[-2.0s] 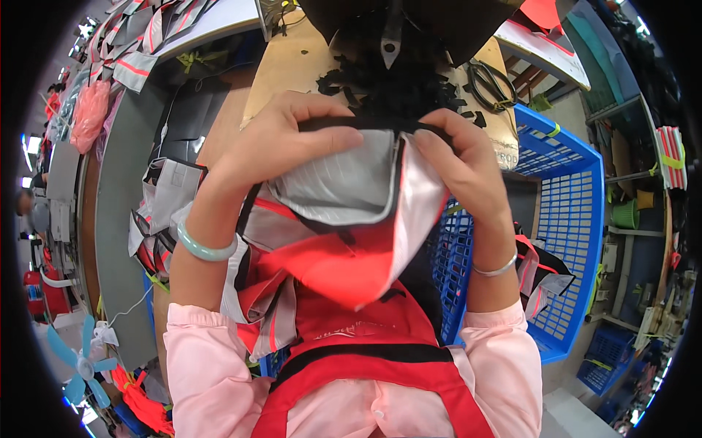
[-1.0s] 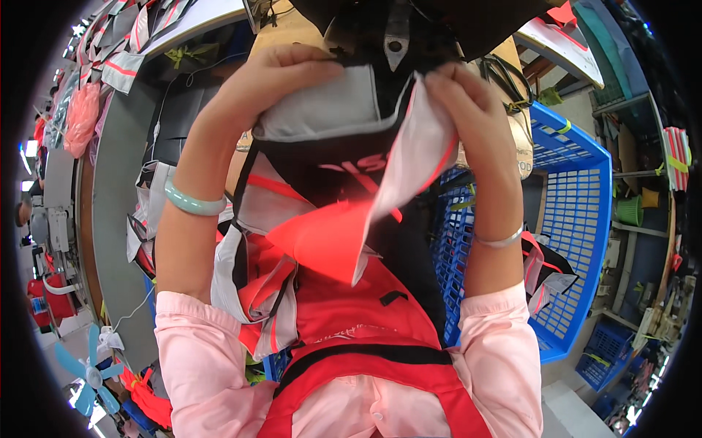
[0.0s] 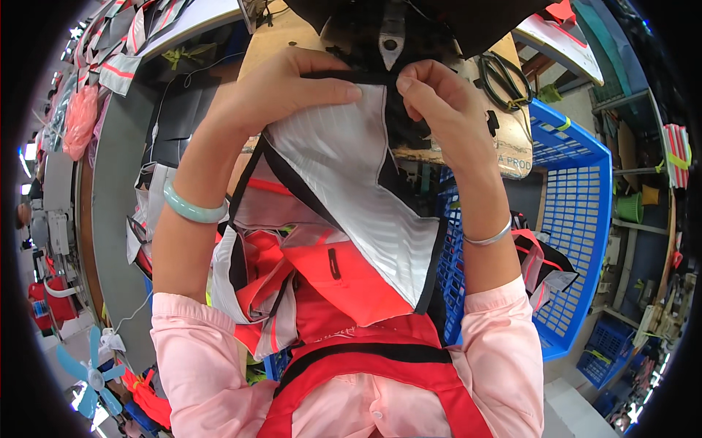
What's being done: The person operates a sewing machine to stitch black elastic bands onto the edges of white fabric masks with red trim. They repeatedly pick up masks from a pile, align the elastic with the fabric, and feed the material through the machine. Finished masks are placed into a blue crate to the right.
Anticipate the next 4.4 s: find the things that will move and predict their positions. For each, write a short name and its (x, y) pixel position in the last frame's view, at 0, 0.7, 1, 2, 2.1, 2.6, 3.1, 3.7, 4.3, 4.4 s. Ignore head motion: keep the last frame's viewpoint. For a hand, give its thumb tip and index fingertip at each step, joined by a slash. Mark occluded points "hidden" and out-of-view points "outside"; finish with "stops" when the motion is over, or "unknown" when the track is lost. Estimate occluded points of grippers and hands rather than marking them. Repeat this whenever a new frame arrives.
grey, red and black fabric piece: (346, 279) (346, 279) (361, 271) (430, 230) (425, 215) (421, 181) (433, 182) hidden hidden hidden
grey, red and black fabric piece: (346, 181) (347, 162) (338, 195) (318, 231) (317, 199) (311, 169) (301, 174) (351, 238) (345, 201) (344, 195)
left hand: (351, 96)/(342, 81) (350, 71)/(351, 65) (368, 145)/(366, 136) (330, 170)/(336, 145) (326, 132)/(321, 123) (331, 79)/(330, 87) (305, 75)/(309, 83) (356, 178)/(350, 149) (372, 105)/(362, 97) (372, 96)/(363, 91)
right hand: (404, 81)/(399, 86) (415, 62)/(406, 68) (372, 198)/(367, 186) (438, 160)/(434, 151) (429, 132)/(426, 125) (410, 82)/(407, 79) (440, 89)/(434, 92) (369, 230)/(376, 220) (403, 92)/(403, 95) (405, 84)/(402, 91)

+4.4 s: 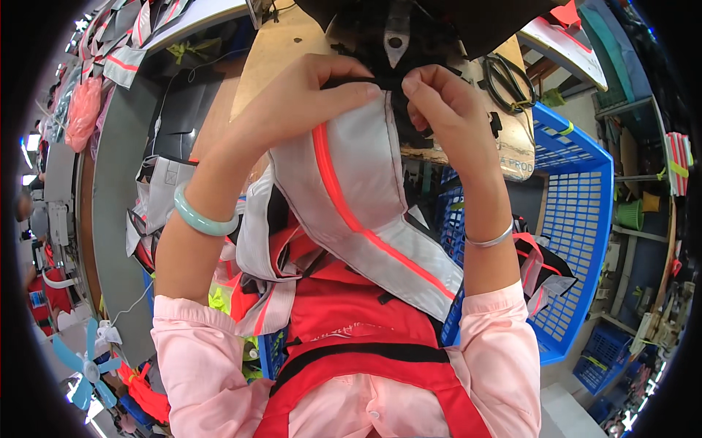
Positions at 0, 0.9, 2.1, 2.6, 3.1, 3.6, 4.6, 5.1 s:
grey, red and black fabric piece: hidden hidden (428, 239) (435, 179) (430, 172) (530, 248) (533, 269) (533, 269)
grey, red and black fabric piece: (346, 192) (356, 181) (308, 250) (304, 184) (300, 175) (305, 226) (336, 188) (339, 175)
left hand: (376, 94)/(367, 88) (357, 78)/(363, 75) (336, 166)/(335, 153) (349, 81)/(334, 68) (358, 56)/(354, 47) (327, 140)/(326, 138) (383, 91)/(371, 89) (374, 69)/(373, 64)
right hand: (409, 83)/(406, 90) (443, 62)/(434, 68) (424, 180)/(426, 161) (417, 94)/(423, 82) (422, 68)/(433, 68) (664, 291)/(669, 279) (415, 87)/(413, 93) (413, 63)/(401, 70)

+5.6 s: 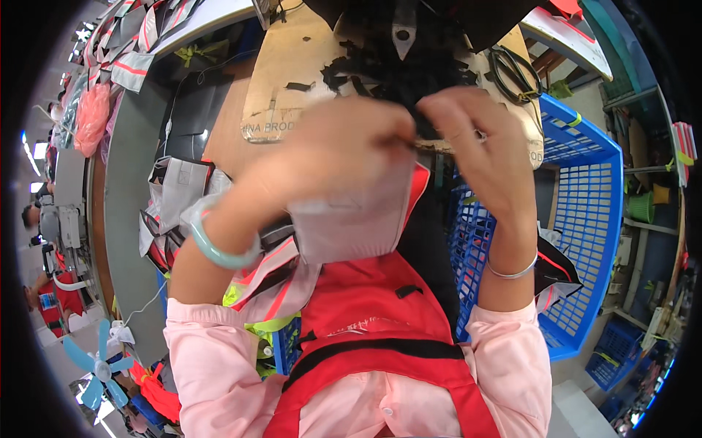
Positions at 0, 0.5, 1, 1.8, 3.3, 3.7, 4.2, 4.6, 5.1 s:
grey, red and black fabric piece: (353, 208) (349, 231) (413, 252) (434, 172) hidden hidden hidden hidden hidden
grey, red and black fabric piece: hidden (254, 254) (328, 302) (322, 198) (328, 238) (342, 192) (335, 175) stops
left hand: (400, 150)/(395, 142) (425, 312)/(444, 309) (373, 316)/(382, 282) (331, 72)/(364, 82) (368, 186)/(369, 164) (382, 94)/(382, 89) (371, 66)/(375, 67) (368, 57)/(374, 54) (363, 56)/(368, 51)
right hand: (433, 109)/(436, 114) (404, 255)/(400, 249) (416, 317)/(406, 309) (425, 101)/(427, 100) (431, 180)/(419, 159) (423, 93)/(421, 93) (411, 67)/(409, 75) (417, 56)/(409, 61) (454, 54)/(438, 52)

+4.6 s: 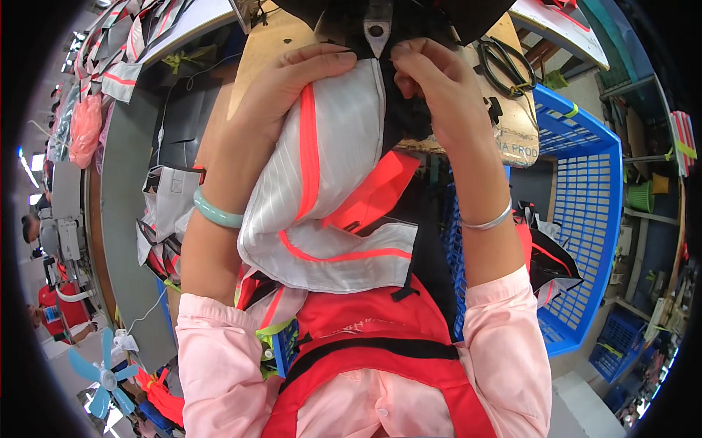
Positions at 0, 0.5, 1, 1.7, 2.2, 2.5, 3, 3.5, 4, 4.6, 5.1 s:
grey, red and black fabric piece: hidden hidden hidden hidden (396, 281) (433, 281) (390, 201) (397, 158) (392, 222) hidden hidden
grey, red and black fabric piece: (324, 181) (325, 183) (327, 204) (327, 204) (339, 260) (363, 259) (310, 193) (314, 140) (316, 179) (340, 206) (352, 189)
left hand: (346, 58)/(354, 54) (341, 57)/(348, 50) (347, 103)/(353, 92) (352, 113)/(349, 108) (422, 177)/(424, 167) (367, 196)/(367, 169) (347, 105)/(346, 95) (341, 60)/(348, 60) (347, 98)/(350, 88) (360, 88)/(354, 82) (356, 60)/(358, 54)
right hand: (398, 53)/(391, 58) (439, 48)/(421, 48) (399, 108)/(395, 105) (415, 87)/(421, 89) (376, 215)/(379, 199) (402, 197)/(398, 166) (408, 121)/(408, 119) (405, 72)/(406, 74) (416, 148)/(416, 145) (396, 73)/(396, 81) (402, 53)/(394, 59)

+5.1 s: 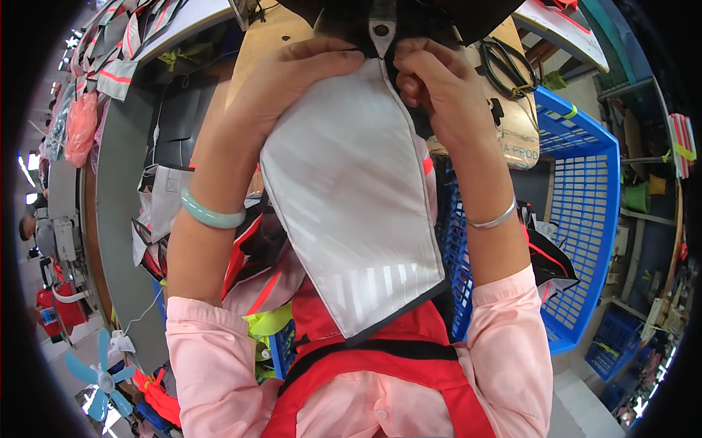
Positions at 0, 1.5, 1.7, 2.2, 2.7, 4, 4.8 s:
grey, red and black fabric piece: hidden (441, 236) (436, 221) (428, 200) (433, 232) (369, 315) (369, 315)
grey, red and black fabric piece: (351, 192) (325, 198) (319, 161) (318, 127) (298, 166) (371, 274) (362, 207)
black-handled scissors: (506, 68) (506, 68) (506, 68) (506, 68) (506, 68) (415, 252) (509, 84)
left hand: (356, 59)/(358, 53) (340, 165)/(346, 140) (331, 106)/(326, 94) (319, 69)/(318, 56) (299, 126)/(308, 114) (369, 222)/(374, 206) (340, 83)/(338, 66)
right hand: (403, 53)/(395, 59) (425, 147)/(422, 138) (416, 99)/(415, 99) (408, 63)/(403, 71) (455, 118)/(445, 118) (402, 298)/(428, 232) (514, 92)/(530, 88)

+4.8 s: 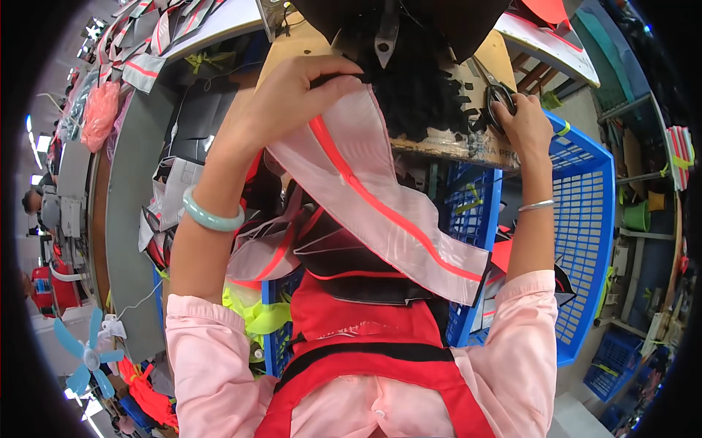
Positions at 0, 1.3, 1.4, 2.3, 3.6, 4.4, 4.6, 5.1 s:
grey, red and black fabric piece: (356, 268) (383, 283) (384, 272) (426, 196) (556, 267) (523, 220) stops
grey, red and black fabric piece: (362, 192) (302, 233) (294, 241) (314, 193) (329, 191) (338, 167) (341, 161) (345, 170)
left hand: (350, 88)/(348, 76) (425, 192)/(427, 180) (420, 162)/(425, 159) (337, 97)/(331, 102) (351, 126)/(352, 115) (367, 92)/(362, 85) (364, 86)/(361, 79) (359, 99)/(361, 93)
right hand: (500, 105)/(515, 101) (348, 205)/(342, 185) (363, 206)/(360, 188) (412, 119)/(420, 128) (677, 265)/(682, 259) (397, 79)/(396, 87) (395, 76)/(392, 84) (430, 84)/(426, 87)

